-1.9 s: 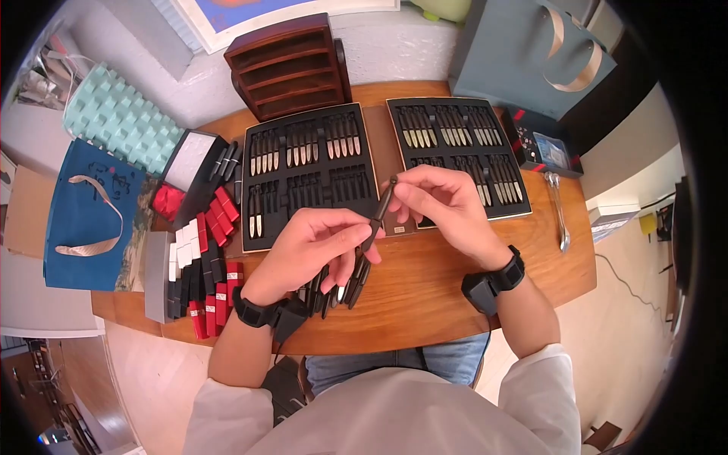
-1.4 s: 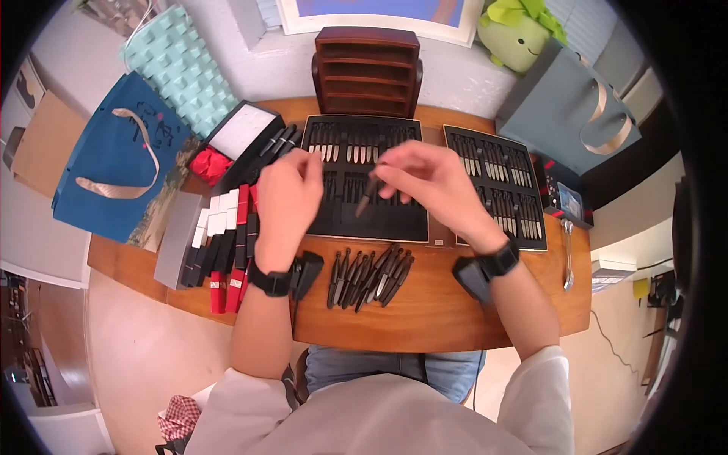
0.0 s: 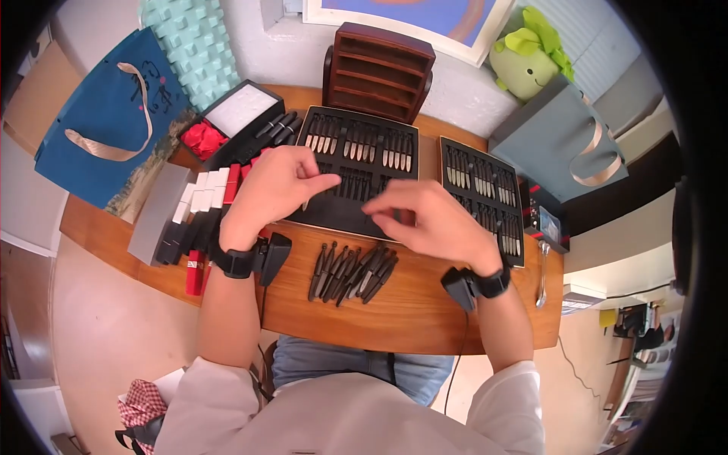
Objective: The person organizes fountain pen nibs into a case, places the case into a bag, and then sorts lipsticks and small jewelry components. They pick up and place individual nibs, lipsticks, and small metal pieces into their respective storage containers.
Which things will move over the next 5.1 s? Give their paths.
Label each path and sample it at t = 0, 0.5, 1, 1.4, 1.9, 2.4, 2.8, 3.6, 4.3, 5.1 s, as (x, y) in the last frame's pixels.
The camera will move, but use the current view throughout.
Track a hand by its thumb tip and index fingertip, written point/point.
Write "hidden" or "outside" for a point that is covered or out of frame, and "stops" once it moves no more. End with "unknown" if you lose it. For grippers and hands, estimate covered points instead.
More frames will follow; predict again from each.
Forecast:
dark pen-shaped nib piece with metal tip: hidden (395, 272) (427, 240) (430, 241) (437, 240) (435, 240) (392, 217) (317, 189) stops
left hand: (334, 183)/(307, 187) (410, 253)/(390, 250) (419, 237)/(423, 247) (420, 238)/(431, 250) (419, 247)/(430, 241) (422, 246)/(426, 245) (326, 140)/(326, 138) (316, 197)/(298, 189) (346, 182)/(328, 181) (318, 185)/(307, 184)
right hand: (383, 220)/(372, 209) (414, 276)/(413, 266) (453, 234)/(454, 231) (456, 226)/(451, 221) (460, 225)/(455, 213) (457, 225)/(450, 214) (412, 201)/(404, 189) (326, 167)/(325, 157) (379, 210)/(357, 179) (375, 229)/(364, 221)

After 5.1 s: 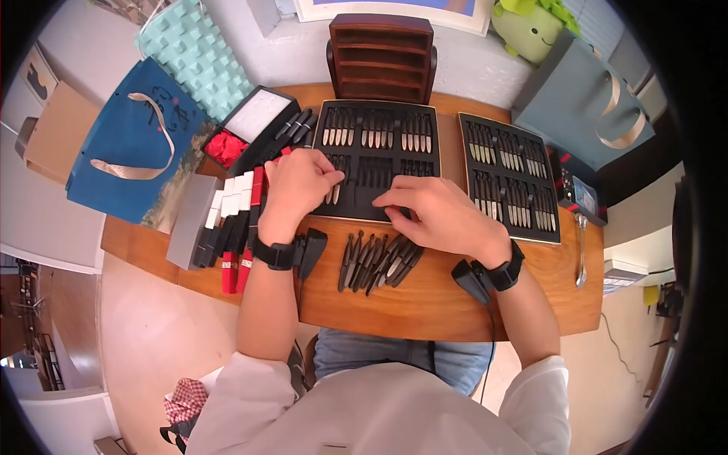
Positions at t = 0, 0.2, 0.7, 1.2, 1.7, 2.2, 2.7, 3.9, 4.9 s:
dark pen-shaped nib piece with metal tip: hidden (405, 251) (429, 256) (457, 196) (459, 190) (462, 188) (443, 185) (343, 181) (345, 179)
dark pen-shaped nib piece with metal tip: hidden hidden hidden (406, 264) (406, 264) (406, 264) (406, 264) (406, 264) (449, 167)
left hand: (339, 177)/(328, 177) (345, 171)/(336, 172) (441, 238)/(439, 231) (431, 197)/(443, 187) (427, 190)/(438, 184) (423, 184)/(434, 189) (418, 197)/(412, 201) (341, 194)/(317, 185) (421, 166)/(436, 147)
right hand: (396, 215)/(384, 207) (424, 242)/(419, 235) (462, 256)/(461, 245) (495, 198)/(490, 193) (498, 193)/(490, 188) (503, 191)/(492, 186) (463, 170)/(455, 160) (351, 175)/(351, 169) (481, 188)/(474, 180)

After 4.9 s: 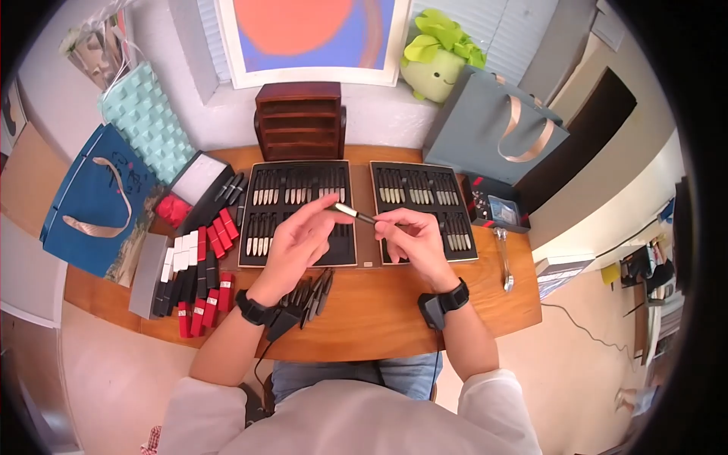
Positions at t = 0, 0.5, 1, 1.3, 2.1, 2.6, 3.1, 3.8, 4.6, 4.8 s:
dark pen-shaped nib piece with metal tip: (356, 214) (363, 220) (363, 221) (363, 221) (289, 227) (289, 233) (289, 236) hidden hidden hidden
dark pen-shaped nib piece with metal tip: hidden hidden hidden hidden hidden hidden hidden (332, 290) (357, 226) (360, 225)
dark pen-shaped nib piece with metal tip: hidden hidden hidden hidden hidden hidden hidden (326, 286) (337, 275) (337, 275)
left hand: (325, 219)/(339, 201) (329, 224)/(343, 218) (327, 224)/(343, 216) (327, 224)/(343, 216) (259, 216)/(251, 216) (287, 243)/(271, 239) (288, 244)/(273, 242) (332, 246)/(309, 247) (332, 238)/(338, 225) (326, 231)/(337, 224)
right hand: (381, 227)/(375, 222) (399, 214)/(384, 208) (401, 214)/(385, 209) (402, 214)/(386, 210) (287, 206)/(286, 200) (284, 215)/(285, 207) (298, 234)/(289, 226) (354, 284)/(350, 276) (385, 228)/(375, 218) (391, 222)/(378, 214)

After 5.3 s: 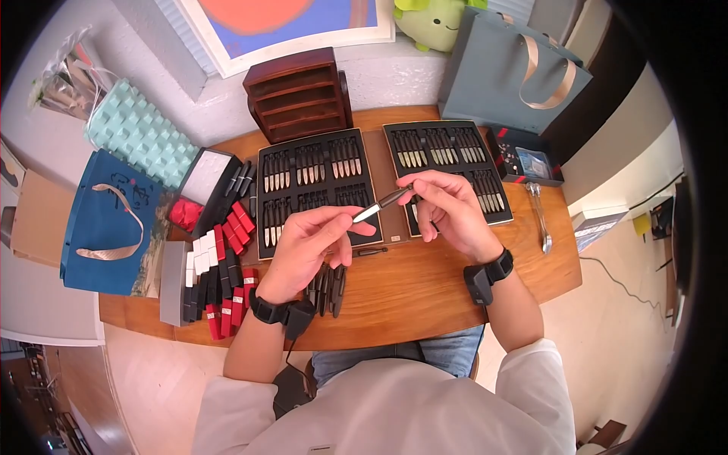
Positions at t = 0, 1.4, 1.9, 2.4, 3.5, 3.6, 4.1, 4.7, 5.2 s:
dark pen-shaped nib piece with metal tip: (381, 204) (303, 220) (306, 221) hidden hidden hidden hidden hidden hidden
dark pen-shaped nib piece with metal tip: (366, 251) (366, 251) (366, 251) (367, 254) (378, 201) (378, 201) (375, 201) (316, 214) (316, 220)
left hand: (341, 214)/(360, 208) (310, 229)/(293, 230) (311, 230)/(287, 233) (319, 212)/(291, 227) (334, 209)/(355, 206) (337, 211)/(355, 206) (336, 210)/(344, 205) (316, 223)/(297, 221) (316, 229)/(297, 227)
right hand: (423, 183)/(400, 183) (307, 205)/(308, 200) (318, 222)/(319, 216) (386, 259)/(385, 251) (420, 180)/(403, 183) (418, 182)/(403, 184) (403, 183)/(391, 178) (310, 193)/(310, 188) (323, 216)/(321, 213)

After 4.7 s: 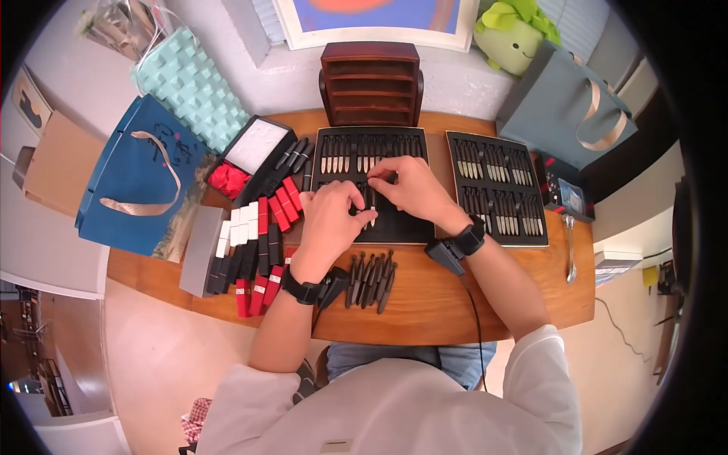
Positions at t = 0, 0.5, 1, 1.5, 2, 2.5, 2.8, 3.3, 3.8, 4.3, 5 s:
dark pen-shaped nib piece with metal tip: (387, 289) (387, 289) (389, 291) (438, 220) (435, 197) (443, 200) (438, 207) (383, 202) (377, 208) stops
left hand: (373, 214)/(355, 208) (371, 220)/(353, 215) (377, 209)/(359, 210) (423, 217)/(433, 212) (411, 203)/(419, 192) (414, 206)/(423, 203) (418, 220)/(420, 209) (363, 192)/(350, 193) (378, 219)/(359, 216) (378, 219)/(359, 218) (380, 219)/(374, 204)
right hand: (374, 183)/(372, 178) (382, 209)/(379, 205) (409, 276)/(402, 272) (462, 223)/(461, 215) (474, 197)/(461, 189) (481, 191)/(466, 187) (467, 200)/(459, 191) (394, 183)/(389, 176) (386, 197)/(382, 187) (392, 208)/(387, 201) (397, 280)/(377, 271)

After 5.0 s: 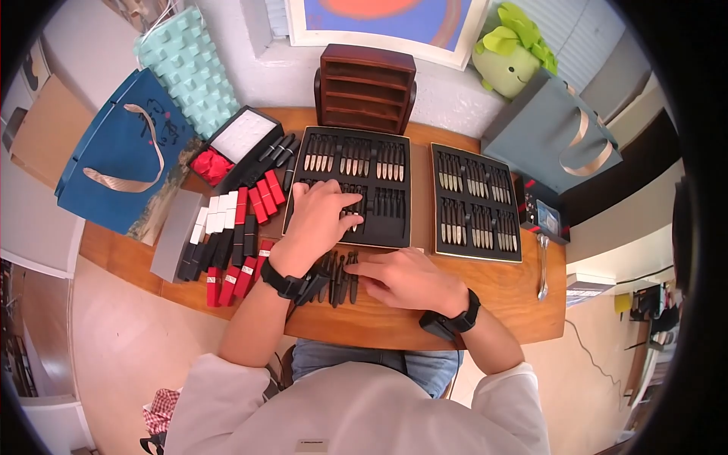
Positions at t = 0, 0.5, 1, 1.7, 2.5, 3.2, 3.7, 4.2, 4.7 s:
dark pen-shaped nib piece with metal tip: (354, 280) (354, 279) (365, 283) (372, 296) (398, 228) (413, 217) (419, 215) (398, 212) (362, 211)
left hand: (358, 221)/(353, 205) (359, 220)/(356, 200) (356, 188)/(347, 192) (335, 210)/(338, 206) (389, 230)/(400, 216) (389, 220)/(397, 203) (392, 217)/(400, 213) (352, 186)/(350, 187) (360, 220)/(346, 211)
right hand: (369, 282)/(350, 270) (374, 284)/(357, 263) (387, 280)/(378, 263) (389, 292)/(388, 280) (421, 244)/(425, 236) (438, 231)/(438, 221) (456, 212)/(442, 205) (414, 200)/(405, 194) (367, 192)/(364, 181)

